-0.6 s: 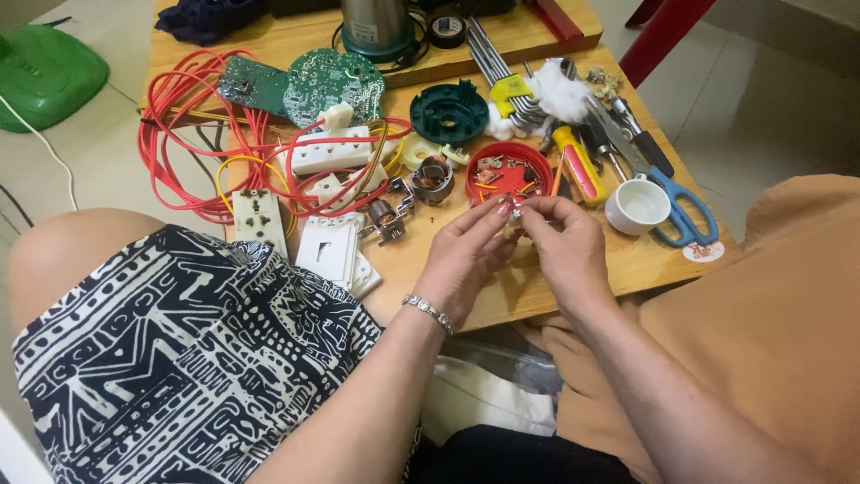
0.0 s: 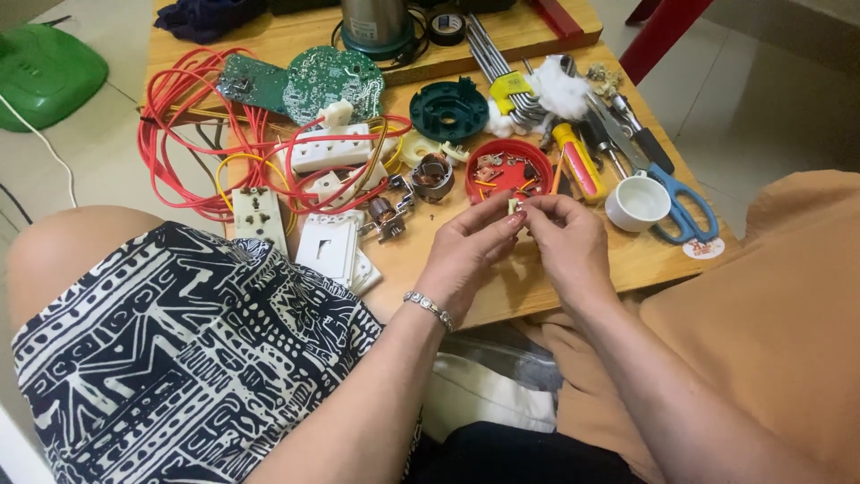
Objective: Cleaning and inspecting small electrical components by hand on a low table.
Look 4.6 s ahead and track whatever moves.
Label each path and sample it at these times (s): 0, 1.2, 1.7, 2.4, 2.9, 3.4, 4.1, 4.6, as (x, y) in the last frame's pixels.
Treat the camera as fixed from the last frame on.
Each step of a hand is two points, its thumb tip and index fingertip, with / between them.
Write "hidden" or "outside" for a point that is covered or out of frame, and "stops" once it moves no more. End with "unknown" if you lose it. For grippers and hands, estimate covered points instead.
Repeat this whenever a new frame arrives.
small cream plastic ring: (513, 212) (507, 211) (506, 210) (509, 215) (513, 210) (507, 213) (502, 208) (496, 207)
left hand: (526, 219)/(508, 195) (515, 209)/(500, 197) (515, 212)/(502, 194) (498, 203)/(503, 190) (507, 215)/(508, 195) (494, 205)/(496, 193) (497, 206)/(495, 183) (482, 203)/(488, 188)

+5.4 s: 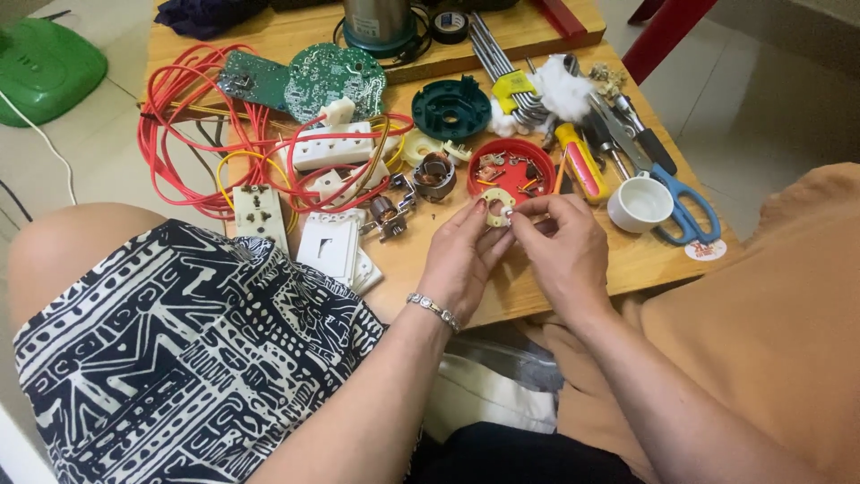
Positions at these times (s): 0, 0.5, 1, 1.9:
small white cotton wad: (508, 211) (497, 213) (488, 226) (495, 214)
right hand: (515, 222)/(516, 213) (505, 226)/(504, 215) (495, 235)/(490, 223) (502, 226)/(499, 213)

